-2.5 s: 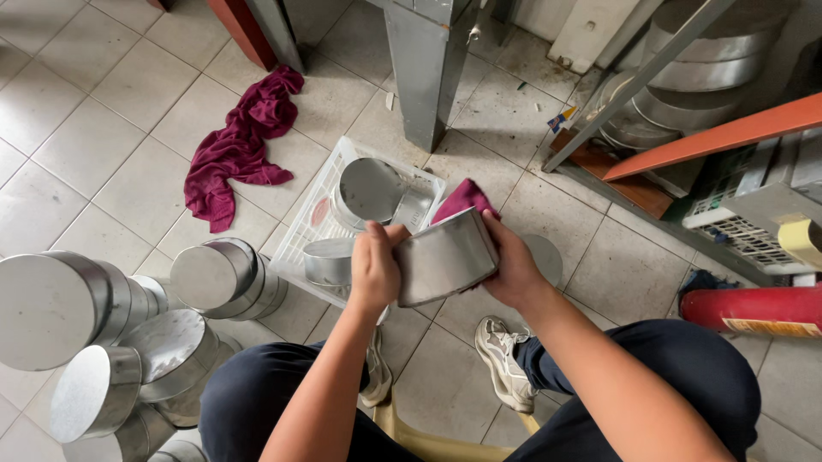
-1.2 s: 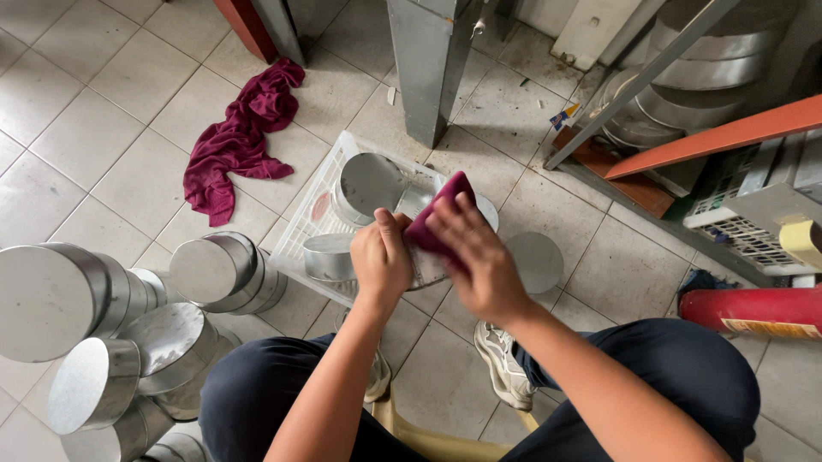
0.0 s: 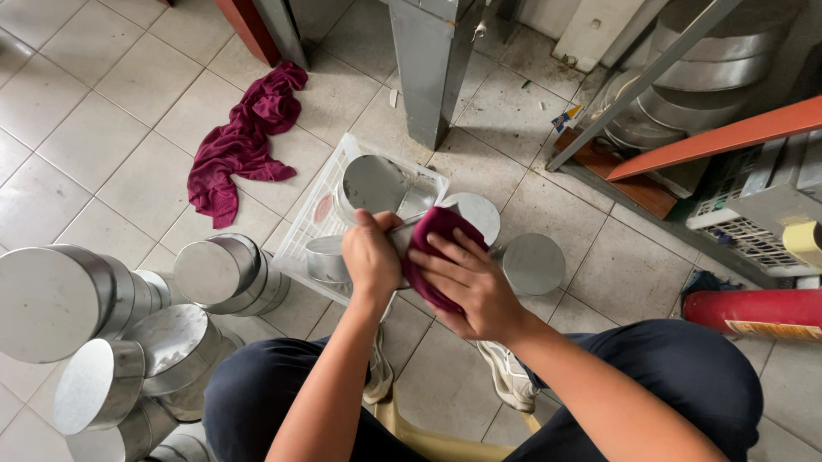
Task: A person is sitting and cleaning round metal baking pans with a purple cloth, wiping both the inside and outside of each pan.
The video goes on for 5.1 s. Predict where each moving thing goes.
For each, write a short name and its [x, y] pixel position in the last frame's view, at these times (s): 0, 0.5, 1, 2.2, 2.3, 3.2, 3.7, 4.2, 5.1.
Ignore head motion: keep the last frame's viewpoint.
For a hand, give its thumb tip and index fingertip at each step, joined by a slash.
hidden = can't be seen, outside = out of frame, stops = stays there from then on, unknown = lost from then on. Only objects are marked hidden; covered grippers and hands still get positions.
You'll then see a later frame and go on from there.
round metal baking pan: [414, 246] [415, 241] [417, 251] [409, 237] [408, 234] [440, 321] [466, 328] [471, 335] [469, 337]
small folded purple cloth: [441, 253] [433, 254] [440, 233] [435, 238] [450, 230] [504, 198] [482, 203] [480, 208] [467, 215]
left hand: [360, 222]/[409, 240] [348, 218]/[396, 239] [355, 217]/[402, 245] [334, 216]/[386, 247] [327, 216]/[384, 243] [467, 283]/[467, 272] [503, 289]/[507, 250] [496, 297]/[501, 263] [494, 299]/[499, 235]
right hand: [424, 310]/[413, 279] [435, 307]/[420, 267] [464, 285]/[437, 229] [459, 269]/[438, 242] [471, 254]/[460, 224] [548, 182]/[519, 172] [545, 186]/[482, 188] [553, 187]/[479, 198] [529, 208]/[470, 213]

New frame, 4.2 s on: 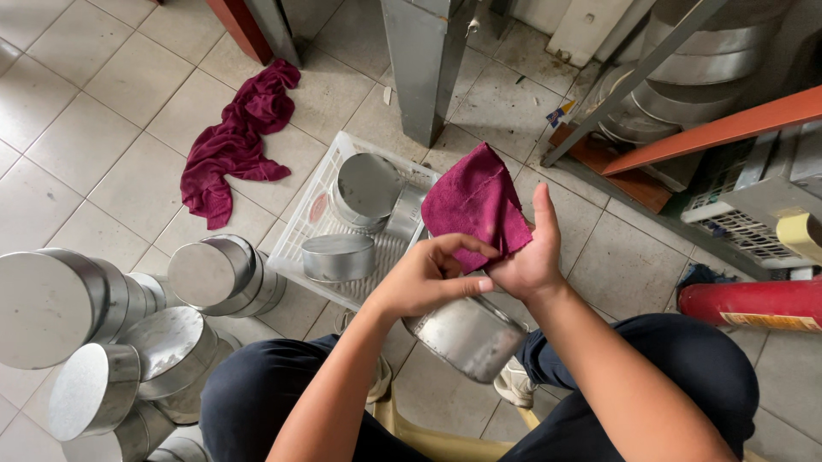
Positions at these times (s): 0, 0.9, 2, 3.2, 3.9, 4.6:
round metal baking pan: [467, 334] [466, 336] [424, 252] [430, 223] [409, 214] [434, 246]
small folded purple cloth: [475, 205] [463, 213] [453, 231] [430, 246] [451, 221] [450, 211]
left hand: [493, 295]/[497, 261] [491, 297]/[495, 233] [403, 204]/[386, 251] [371, 206]/[400, 224] [336, 200]/[381, 202] [397, 216]/[410, 253]
right hand: [548, 183]/[474, 195] [525, 205]/[465, 211] [465, 249]/[448, 213] [424, 300]/[397, 264] [450, 261]/[442, 216] [458, 247]/[435, 222]

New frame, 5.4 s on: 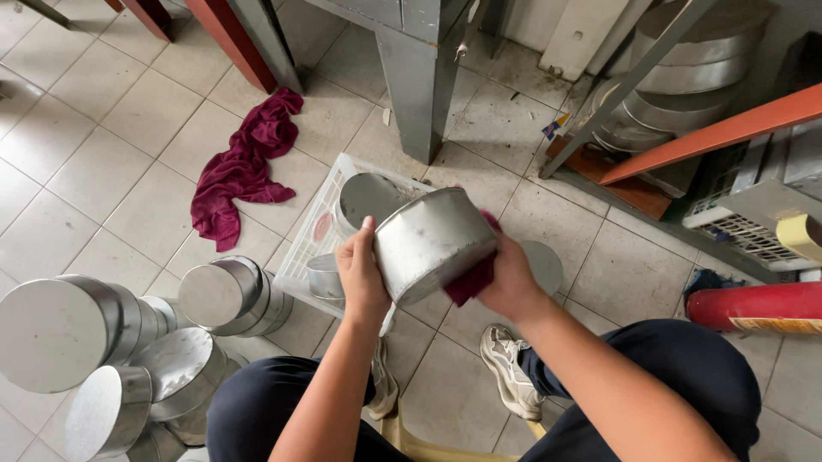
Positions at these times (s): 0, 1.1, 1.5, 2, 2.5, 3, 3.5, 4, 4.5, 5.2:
round metal baking pan: [434, 245] [418, 248] [411, 240] [422, 252] [424, 252] [412, 239] [408, 242] [418, 254] stops
small folded purple cloth: [474, 272] [451, 226] [429, 253] [442, 237] [453, 229] [425, 255] [433, 254] [446, 243] [444, 243] [450, 271]
left hand: [371, 232]/[381, 259] [377, 220]/[377, 268] [378, 220]/[380, 270] [391, 222]/[392, 271] [392, 223]/[390, 269] [385, 223]/[384, 269] [376, 221]/[375, 269] [388, 225]/[378, 273] [386, 225]/[379, 271] [392, 226]/[382, 266]
right hand: [484, 224]/[463, 226] [457, 251]/[445, 220] [425, 298]/[420, 251] [441, 267]/[436, 222] [448, 250]/[435, 220] [427, 293]/[407, 261] [445, 286]/[427, 253] [450, 264]/[438, 230] [457, 264]/[440, 229] [465, 314]/[438, 272]

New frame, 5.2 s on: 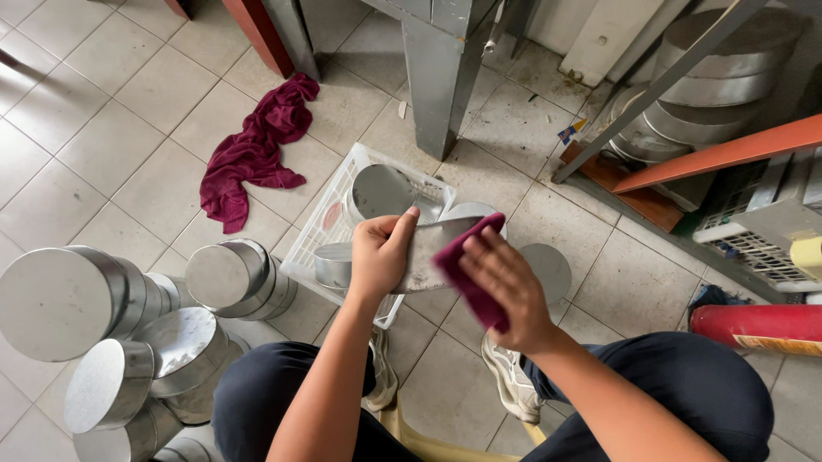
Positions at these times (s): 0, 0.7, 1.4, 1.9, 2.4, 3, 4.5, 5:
round metal baking pan: [439, 254] [473, 257] [452, 261] [449, 258] [461, 248] [442, 237] [439, 232] [438, 227]
small folded purple cloth: [471, 267] [512, 269] [463, 277] [460, 292] [457, 282] [441, 293] [448, 277] [449, 270]
left hand: [414, 218]/[401, 257] [447, 214]/[438, 257] [436, 227]/[420, 269] [425, 229]/[409, 267] [411, 224]/[421, 251] [378, 220]/[397, 255] [376, 217]/[402, 236] [375, 215]/[404, 236]
right hand: [483, 311]/[460, 267] [525, 299]/[507, 261] [457, 322]/[438, 285] [465, 346]/[447, 308] [444, 327]/[415, 302] [436, 339]/[409, 304] [444, 318]/[424, 286] [445, 312]/[430, 277]

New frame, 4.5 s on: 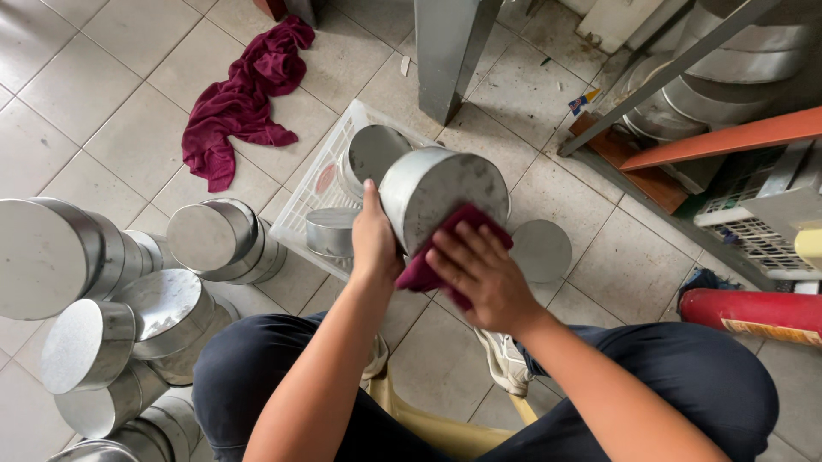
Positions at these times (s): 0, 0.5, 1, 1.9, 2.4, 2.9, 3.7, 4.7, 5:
round metal baking pan: [444, 204] [444, 199] [437, 192] [453, 228] [450, 226] [466, 227] [462, 226] [434, 217] [437, 218]
small folded purple cloth: [452, 254] [454, 247] [457, 236] [483, 204] [459, 212] [495, 209] [505, 188] [452, 223] [457, 209]
left hand: [377, 184]/[403, 206] [376, 182]/[405, 206] [368, 164]/[397, 185] [418, 187]/[415, 243] [423, 190]/[418, 241] [405, 185]/[403, 231] [429, 187]/[421, 233] [410, 176]/[407, 227] [402, 179]/[405, 228]
right hand: [445, 297]/[426, 263] [445, 290]/[433, 254] [451, 278]/[446, 239] [493, 230]/[481, 194] [454, 257]/[445, 218] [514, 207]/[486, 207] [519, 202]/[508, 187] [447, 271]/[426, 245] [468, 254]/[448, 213]

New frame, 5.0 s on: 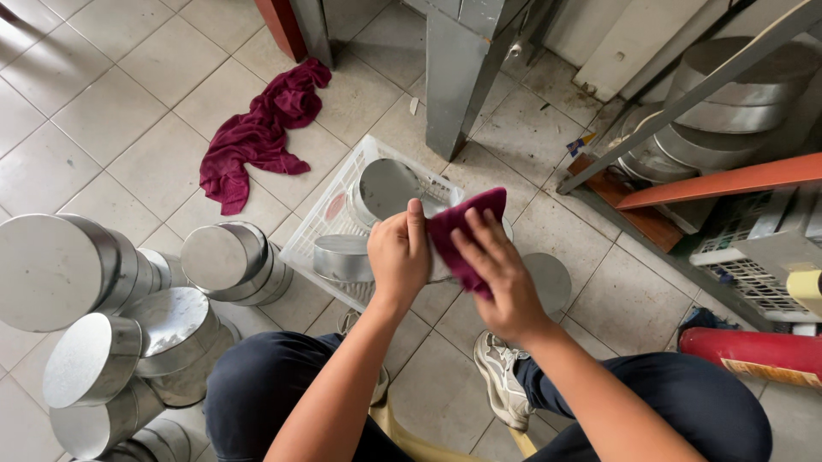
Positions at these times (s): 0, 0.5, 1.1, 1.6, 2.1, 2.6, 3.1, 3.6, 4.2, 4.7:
round metal baking pan: [447, 246] [446, 243] [444, 238] [446, 247] [454, 249] [450, 243] [461, 252] [443, 227] [447, 232] [458, 252]
small folded purple cloth: [465, 239] [460, 253] [458, 261] [461, 249] [485, 238] [461, 254] [495, 236] [469, 253] [485, 240] [489, 238]
left hand: [416, 209]/[417, 254] [416, 206]/[410, 257] [410, 205]/[408, 257] [411, 209]/[410, 259] [416, 212]/[412, 262] [415, 220]/[430, 254] [451, 228]/[435, 262] [383, 198]/[409, 224] [390, 205]/[418, 229] [419, 220]/[425, 269]
right hand: [475, 281]/[457, 242] [465, 292]/[440, 260] [462, 311]/[431, 275] [476, 291]/[456, 245] [488, 265]/[479, 227] [453, 298]/[443, 254] [496, 274]/[493, 233] [454, 311]/[452, 264] [472, 280]/[472, 238] [496, 268]/[481, 233]

